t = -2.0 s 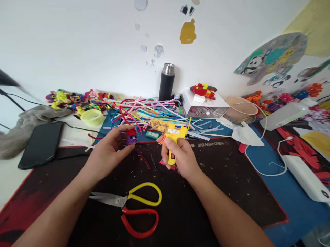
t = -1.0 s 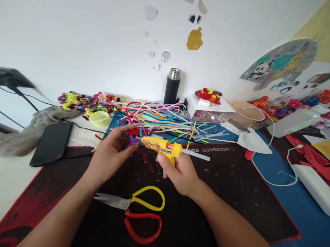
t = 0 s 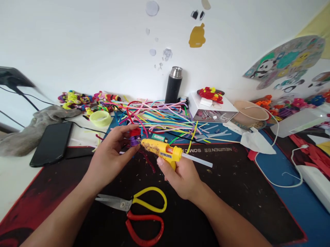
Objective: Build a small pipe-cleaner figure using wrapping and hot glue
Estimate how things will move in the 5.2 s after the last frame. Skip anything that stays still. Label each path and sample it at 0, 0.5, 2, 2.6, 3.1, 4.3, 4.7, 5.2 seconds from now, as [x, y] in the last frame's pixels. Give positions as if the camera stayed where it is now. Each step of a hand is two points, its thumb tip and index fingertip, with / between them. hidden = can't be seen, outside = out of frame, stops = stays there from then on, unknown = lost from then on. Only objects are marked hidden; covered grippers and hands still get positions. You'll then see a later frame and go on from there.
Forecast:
yellow hot glue gun: [166, 151] [166, 151] [165, 151] [165, 151] [165, 152] [163, 154] [175, 146] [198, 154]
purple and red pipe-cleaner figure: [135, 138] [135, 138] [135, 138] [135, 138] [135, 138] [133, 138] [128, 133] [131, 134]
left hand: [141, 143]/[138, 127] [140, 143]/[139, 128] [139, 143]/[140, 128] [138, 143]/[139, 128] [138, 143]/[139, 128] [134, 141]/[140, 129] [134, 137]/[132, 122] [135, 140]/[134, 122]
right hand: [156, 159]/[164, 172] [156, 159]/[166, 172] [155, 159]/[158, 169] [156, 160]/[158, 168] [157, 159]/[163, 170] [155, 162]/[165, 173] [162, 151]/[159, 162] [195, 148]/[187, 155]

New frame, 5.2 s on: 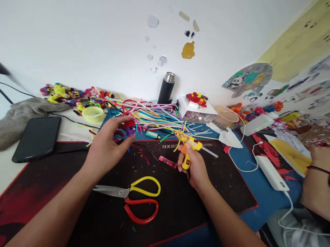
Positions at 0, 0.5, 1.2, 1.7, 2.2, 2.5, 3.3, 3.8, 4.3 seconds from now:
yellow hot glue gun: [188, 145] [189, 154] [191, 154] [188, 154] stops
purple and red pipe-cleaner figure: [130, 128] [137, 133] [140, 136] [146, 140] [146, 141] [146, 139] [156, 139] stops
left hand: [134, 133]/[133, 118] [140, 137]/[139, 124] [142, 142]/[144, 127] [148, 148]/[147, 133] [149, 147]/[146, 133] [146, 146]/[145, 132] [147, 162]/[147, 165] [146, 168]/[148, 172] [148, 156]/[145, 157]
right hand: [185, 140]/[177, 148] [184, 150]/[178, 156] [186, 151]/[183, 162] [185, 157]/[185, 167] [154, 136]/[155, 148] [151, 132]/[152, 143] [158, 131]/[166, 144] [157, 132]/[164, 145] [158, 133]/[163, 144]

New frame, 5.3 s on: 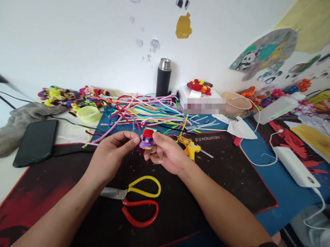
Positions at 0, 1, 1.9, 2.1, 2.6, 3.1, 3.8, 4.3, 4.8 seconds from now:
purple and red pipe-cleaner figure: [147, 139] [147, 142] [150, 142] [149, 144] [144, 148] [144, 149] [149, 134] [146, 137] [144, 139]
left hand: [144, 138]/[138, 141] [143, 141]/[139, 143] [128, 129]/[127, 135] [135, 134]/[133, 133] [140, 141]/[137, 150] [141, 147]/[138, 152] [140, 139]/[134, 144] [140, 138]/[133, 144] [139, 140]/[135, 146]
right hand: [151, 132]/[149, 141] [151, 134]/[148, 144] [154, 134]/[150, 144] [152, 136]/[147, 145] [147, 141]/[141, 147] [146, 143]/[139, 146] [152, 130]/[156, 140] [150, 132]/[150, 141] [148, 134]/[149, 144]

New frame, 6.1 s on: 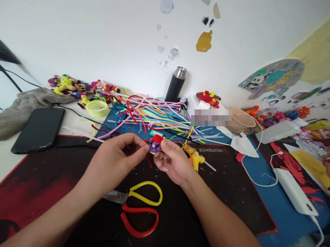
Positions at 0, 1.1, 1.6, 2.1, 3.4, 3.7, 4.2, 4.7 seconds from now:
purple and red pipe-cleaner figure: [155, 144] [155, 145] [156, 144] [156, 144] [153, 147] [146, 139] stops
left hand: [151, 145]/[146, 153] [151, 147]/[147, 155] [150, 145]/[147, 152] [150, 146]/[148, 153] [156, 153]/[155, 139] [148, 144]/[146, 130] [148, 145]/[147, 132] [148, 147]/[149, 135]
right hand: [161, 139]/[158, 149] [161, 139]/[158, 151] [162, 138]/[158, 151] [161, 139]/[158, 152] [160, 141]/[154, 153] [157, 140]/[155, 149] [152, 144]/[155, 149] [150, 145]/[155, 150]

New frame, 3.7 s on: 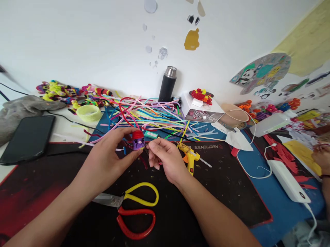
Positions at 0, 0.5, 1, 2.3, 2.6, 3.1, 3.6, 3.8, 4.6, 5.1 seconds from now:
purple and red pipe-cleaner figure: [138, 141] [139, 142] [140, 143] [142, 143] [139, 140] [141, 141] [142, 141] [146, 143] [150, 144] [148, 145]
left hand: [140, 145]/[138, 132] [140, 146]/[139, 133] [140, 149]/[142, 136] [142, 148]/[142, 136] [145, 146]/[138, 136] [147, 147]/[140, 135] [148, 148]/[143, 134] [151, 151]/[145, 135] [153, 155]/[150, 134] [147, 147]/[147, 137]
right hand: [148, 141]/[148, 150] [143, 145]/[148, 150] [142, 146]/[148, 151] [145, 146]/[152, 151] [145, 144]/[150, 150] [150, 139]/[148, 149] [152, 137]/[149, 151] [153, 137]/[149, 152] [155, 136]/[151, 149] [153, 139]/[152, 150]

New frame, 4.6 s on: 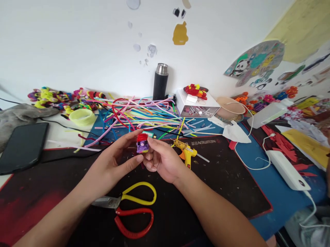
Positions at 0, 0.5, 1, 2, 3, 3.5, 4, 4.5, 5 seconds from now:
purple and red pipe-cleaner figure: [142, 143] [140, 145] [139, 145] [136, 142] stops
left hand: [145, 154]/[144, 133] [140, 147]/[140, 137] [141, 147]/[140, 138] [141, 150]/[138, 135] [138, 148]/[136, 133] stops
right hand: [146, 135]/[145, 149] [144, 139]/[146, 150] [143, 140]/[144, 150] [143, 138]/[144, 152] [137, 146]/[142, 149] [140, 148]/[144, 151] stops

